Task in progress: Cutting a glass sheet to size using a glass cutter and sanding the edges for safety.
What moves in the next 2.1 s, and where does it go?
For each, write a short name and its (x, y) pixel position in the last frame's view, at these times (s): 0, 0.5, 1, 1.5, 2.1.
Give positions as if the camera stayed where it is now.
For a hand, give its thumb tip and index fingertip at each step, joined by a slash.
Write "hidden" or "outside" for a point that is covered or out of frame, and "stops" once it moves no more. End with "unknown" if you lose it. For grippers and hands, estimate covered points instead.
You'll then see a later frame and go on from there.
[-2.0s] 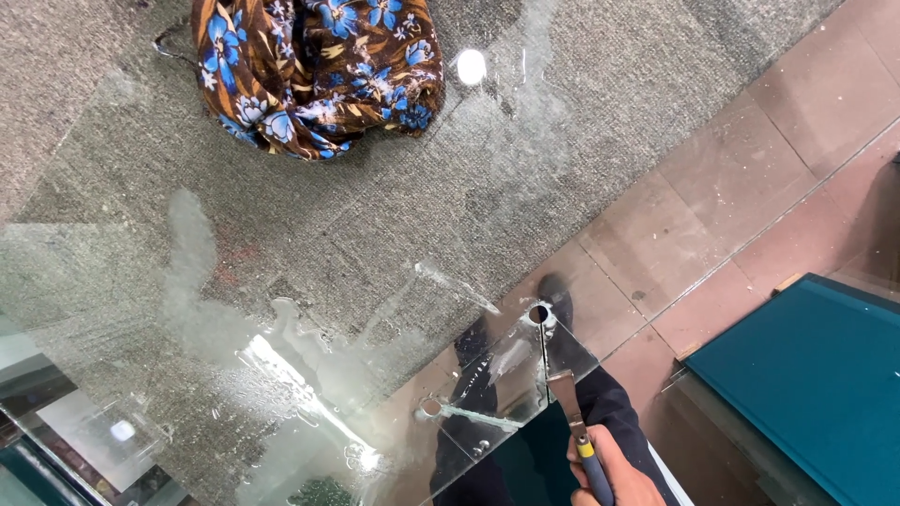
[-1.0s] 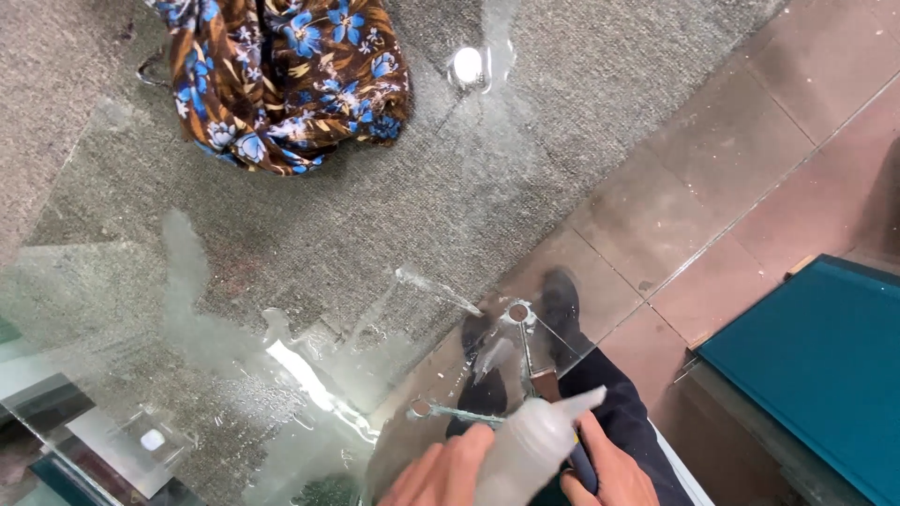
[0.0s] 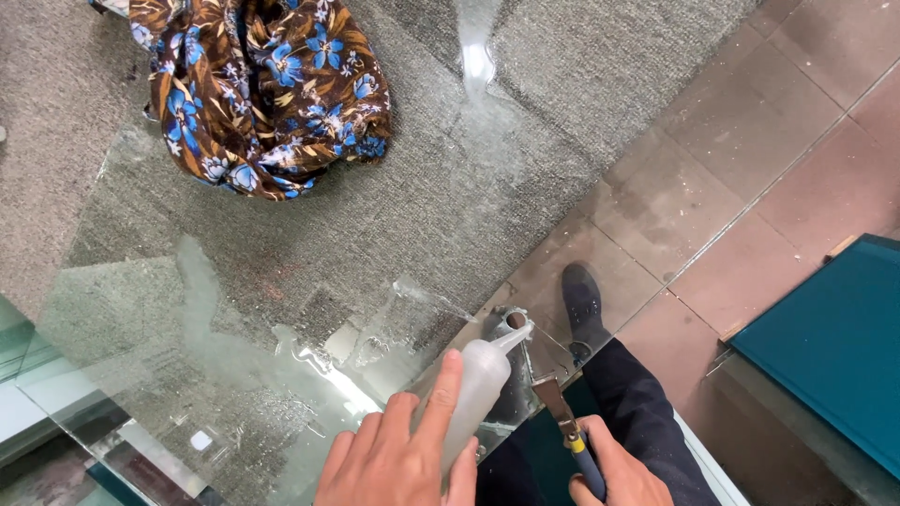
translucent plastic squeeze bottle: (471, 394) (348, 354) (343, 366) stops
left hand: (465, 446)/(451, 353) (391, 365)/(320, 332) (374, 354)/(331, 308) stops

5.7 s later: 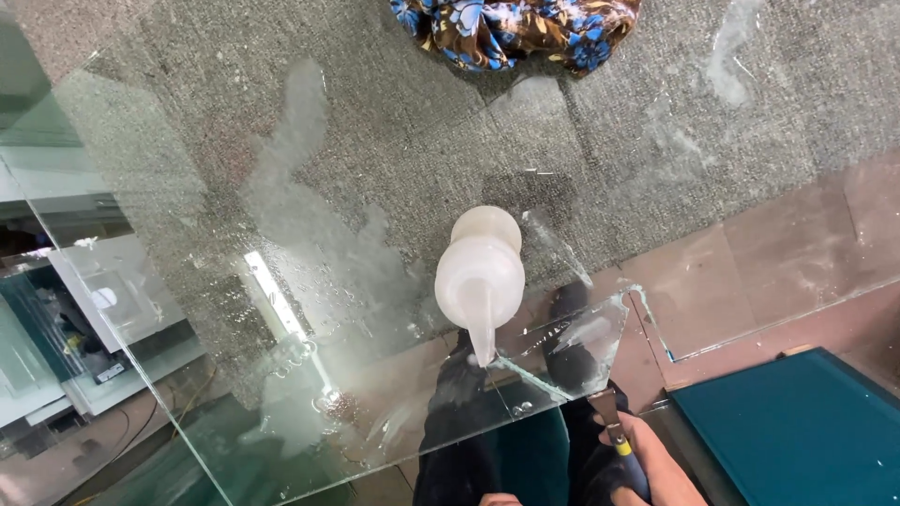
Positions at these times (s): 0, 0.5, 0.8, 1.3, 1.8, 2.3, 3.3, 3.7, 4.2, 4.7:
glass pliers with grey and yellow handles: (620, 443) (610, 438) (608, 436) (604, 437) (594, 439) stops
translucent plastic squeeze bottle: (482, 267) (482, 267) (482, 267) (482, 267) (505, 381) (496, 385) (372, 301) (375, 309) stops
right hand: (616, 480)/(595, 418) (595, 475)/(595, 438) (593, 472)/(592, 438) (584, 467)/(588, 432) (576, 459)/(579, 433) (571, 463)/(579, 434) (578, 444)/(579, 436) (579, 442)/(577, 432) (567, 448)/(575, 433) (565, 447)/(576, 438)

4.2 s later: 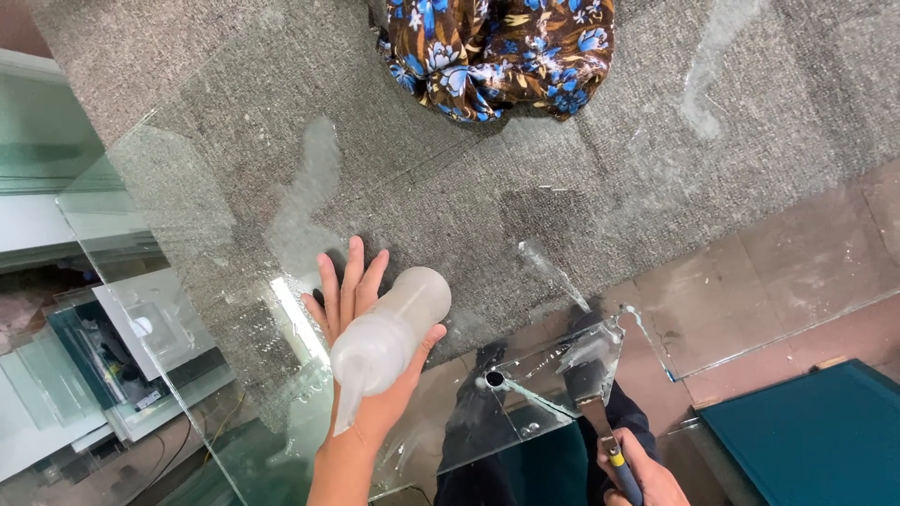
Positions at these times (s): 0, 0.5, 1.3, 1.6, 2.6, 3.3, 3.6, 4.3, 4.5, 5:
glass pliers with grey and yellow handles: (613, 453) (613, 452) (623, 466) (625, 465) (611, 442) (608, 439) stops
translucent plastic squeeze bottle: (390, 333) (390, 333) (390, 333) (390, 333) (390, 333) (390, 333) (390, 333) (390, 333) (390, 333) (422, 375)
left hand: (445, 324)/(386, 258) (445, 325)/(387, 258) (441, 325)/(384, 258) (442, 326)/(383, 257) (444, 324)/(385, 255) (443, 324)/(389, 257) (445, 325)/(388, 257) (445, 324)/(389, 258) (446, 326)/(389, 258) (464, 393)/(422, 333)
right hand: (586, 465)/(593, 450) (583, 464)/(594, 455) (608, 494)/(605, 472) (615, 501)/(609, 474) (590, 467)/(594, 447) (587, 465)/(588, 432) (586, 462)/(586, 427) (585, 459)/(579, 424) stops

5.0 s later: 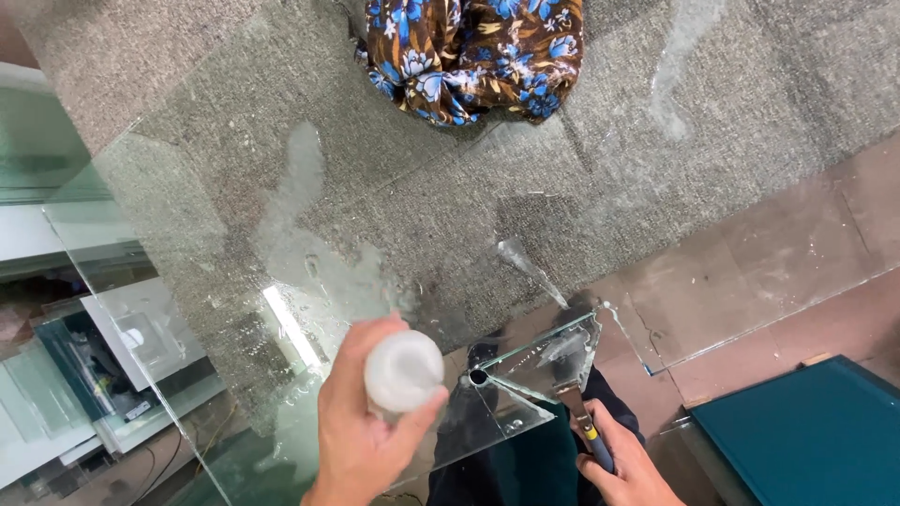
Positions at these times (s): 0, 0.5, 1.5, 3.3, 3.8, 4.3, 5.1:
glass pliers with grey and yellow handles: (589, 430) (584, 431) (580, 428) (569, 399) (575, 401) (625, 467) outside
translucent plastic squeeze bottle: (402, 374) (436, 420) (516, 399) (415, 327) stops
larger triangular glass offcut: (551, 360) (550, 357) (571, 354) (552, 352) (557, 353) (507, 405) (371, 498)
left hand: (441, 390)/(400, 332) (442, 456)/(411, 372) (539, 428)/(487, 352) unknown
right hand: (568, 452)/(562, 419) (563, 449)/(557, 414) (566, 446)/(551, 409) (561, 406)/(541, 373) (568, 409)/(555, 394) outside outside

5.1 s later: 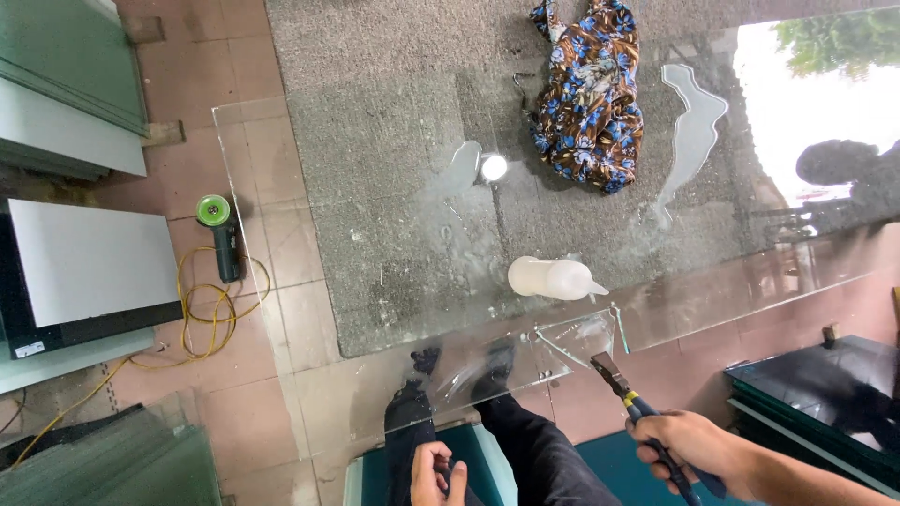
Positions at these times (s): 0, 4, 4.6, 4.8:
glass pliers with grey and yellow handles: (640, 410) (628, 437) (603, 410) (595, 399)
right hand: (633, 433)/(636, 437) (643, 470)/(646, 469) (633, 432)/(600, 399) (622, 421)/(587, 385)

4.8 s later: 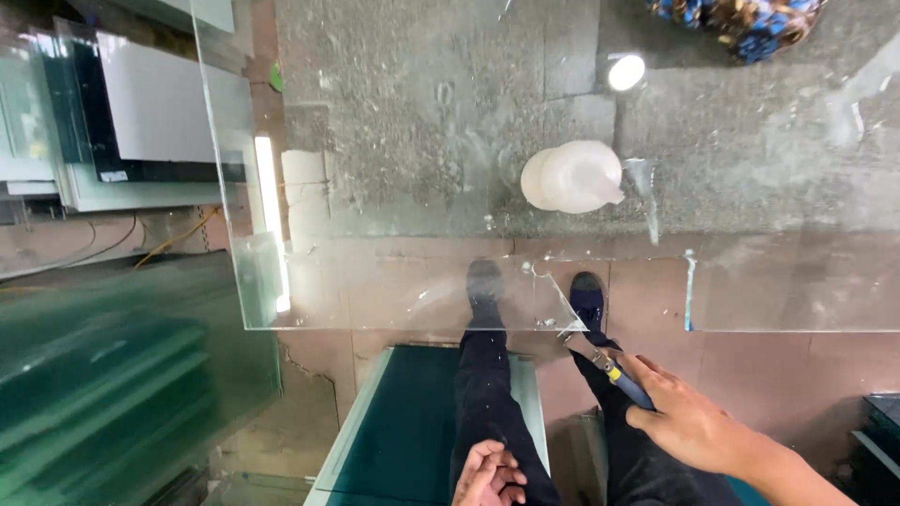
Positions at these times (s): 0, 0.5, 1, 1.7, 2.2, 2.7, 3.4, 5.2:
glass pliers with grey and yellow handles: (613, 372) (612, 369) (607, 371) (597, 369) (586, 365) (587, 365) (581, 363) (558, 294)
translucent plastic squeeze bottle: (571, 177) (571, 177) (571, 177) (564, 178) (466, 378) (484, 367) (450, 306) (473, 166)
left hand: (489, 456)/(502, 448) (502, 465)/(511, 457) (501, 471)/(511, 460) (610, 216)/(563, 128) (502, 394)/(457, 348) (513, 388)/(466, 317) (519, 314)/(458, 261) unknown
right hand: (638, 412)/(612, 352) (625, 404)/(602, 356) (621, 403)/(602, 357) (614, 397)/(594, 360) (606, 395)/(591, 344) (604, 394)/(583, 343) (600, 388)/(580, 344) (570, 311)/(548, 281)

